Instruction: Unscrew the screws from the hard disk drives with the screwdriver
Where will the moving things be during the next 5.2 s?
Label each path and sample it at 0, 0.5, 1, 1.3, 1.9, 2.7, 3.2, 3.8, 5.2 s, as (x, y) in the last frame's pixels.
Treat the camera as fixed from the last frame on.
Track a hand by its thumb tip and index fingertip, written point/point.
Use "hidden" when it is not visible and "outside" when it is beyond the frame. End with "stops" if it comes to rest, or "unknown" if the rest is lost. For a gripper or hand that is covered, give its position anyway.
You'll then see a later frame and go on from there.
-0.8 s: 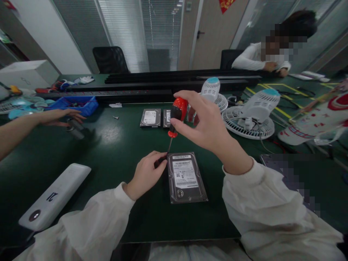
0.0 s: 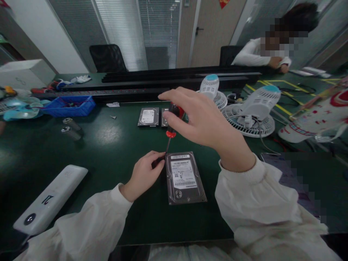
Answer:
right hand: (168, 113)/(158, 101) (165, 112)/(154, 109) (160, 115)/(162, 105) (165, 111)/(161, 105) (164, 113)/(153, 96) (173, 109)/(161, 98) (165, 113)/(163, 103) (171, 112)/(156, 102) (167, 113)/(167, 106)

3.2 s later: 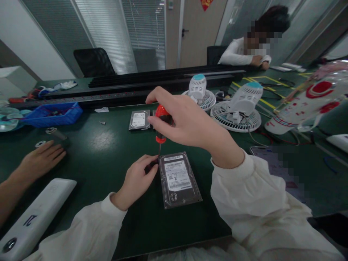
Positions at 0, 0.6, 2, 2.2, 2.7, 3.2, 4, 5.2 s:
right hand: (150, 116)/(149, 105) (155, 115)/(141, 105) (152, 116)/(153, 108) (152, 118)/(148, 107) (145, 114)/(154, 105) (155, 109)/(156, 108) (146, 119)/(154, 115) (156, 114)/(157, 110)

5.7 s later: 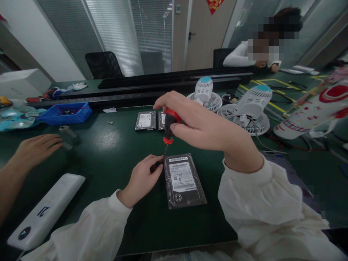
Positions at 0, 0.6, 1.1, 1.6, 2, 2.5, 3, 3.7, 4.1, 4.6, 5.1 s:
red and black screwdriver: (169, 130) (171, 132) (172, 129) (171, 132) (172, 133) (173, 131) (210, 116) (272, 187) (278, 185) (272, 181) (263, 179)
left hand: (160, 164)/(167, 159) (160, 164)/(167, 159) (160, 165)/(167, 159) (160, 165)/(167, 159) (160, 165)/(167, 159) (160, 165)/(166, 158) (161, 158)/(165, 157) stops
right hand: (170, 124)/(154, 114) (160, 122)/(161, 109) (172, 122)/(166, 111) (172, 127)/(164, 119) (168, 125)/(165, 117) (168, 120)/(172, 117) (208, 93)/(216, 95) (275, 172)/(284, 171) (292, 173)/(299, 171) (285, 170)/(291, 169) (274, 167)/(281, 165)

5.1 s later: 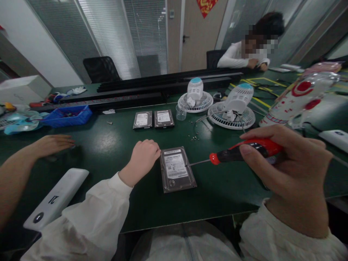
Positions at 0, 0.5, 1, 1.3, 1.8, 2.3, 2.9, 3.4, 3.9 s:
red and black screwdriver: (230, 154) (224, 146) (168, 123) (164, 122) (164, 122) (160, 125) (156, 122) stops
right hand: (237, 144)/(242, 142) (231, 141)/(239, 132) (171, 119)/(166, 110) (166, 118)/(161, 110) (167, 116)/(162, 109) (152, 119)/(160, 112) (151, 113)/(140, 107) (146, 117)/(139, 108) (140, 114)/(142, 109)

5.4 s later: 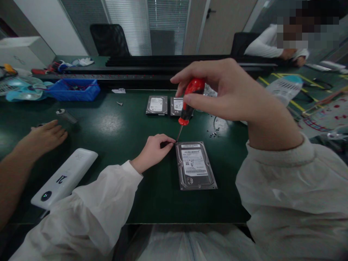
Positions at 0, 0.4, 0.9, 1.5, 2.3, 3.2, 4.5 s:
red and black screwdriver: (186, 111) (187, 108) (192, 106) (299, 115) (344, 149) (338, 152) hidden
left hand: (172, 143)/(176, 144) (172, 143)/(177, 144) (174, 144)/(177, 143) (176, 142)/(175, 144) (176, 141)/(176, 142) (178, 139)/(171, 145) (178, 142)/(174, 144)
right hand: (183, 101)/(170, 91) (190, 95)/(176, 80) (197, 97)/(195, 90) (307, 112)/(315, 94) (340, 145)/outside outside unknown

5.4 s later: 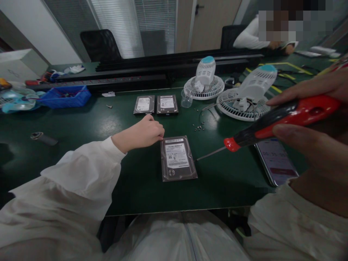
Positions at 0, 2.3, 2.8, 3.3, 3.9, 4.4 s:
red and black screwdriver: (257, 130) (292, 145) (265, 116) (235, 83) (149, 119) (152, 120)
left hand: (162, 136)/(159, 140) (191, 126)/(190, 128) (180, 121)/(179, 125) (150, 143)/(155, 141) (159, 161)/(160, 158) (158, 160)/(161, 159)
right hand: (262, 127)/(265, 105) (302, 144)/(309, 111) unknown

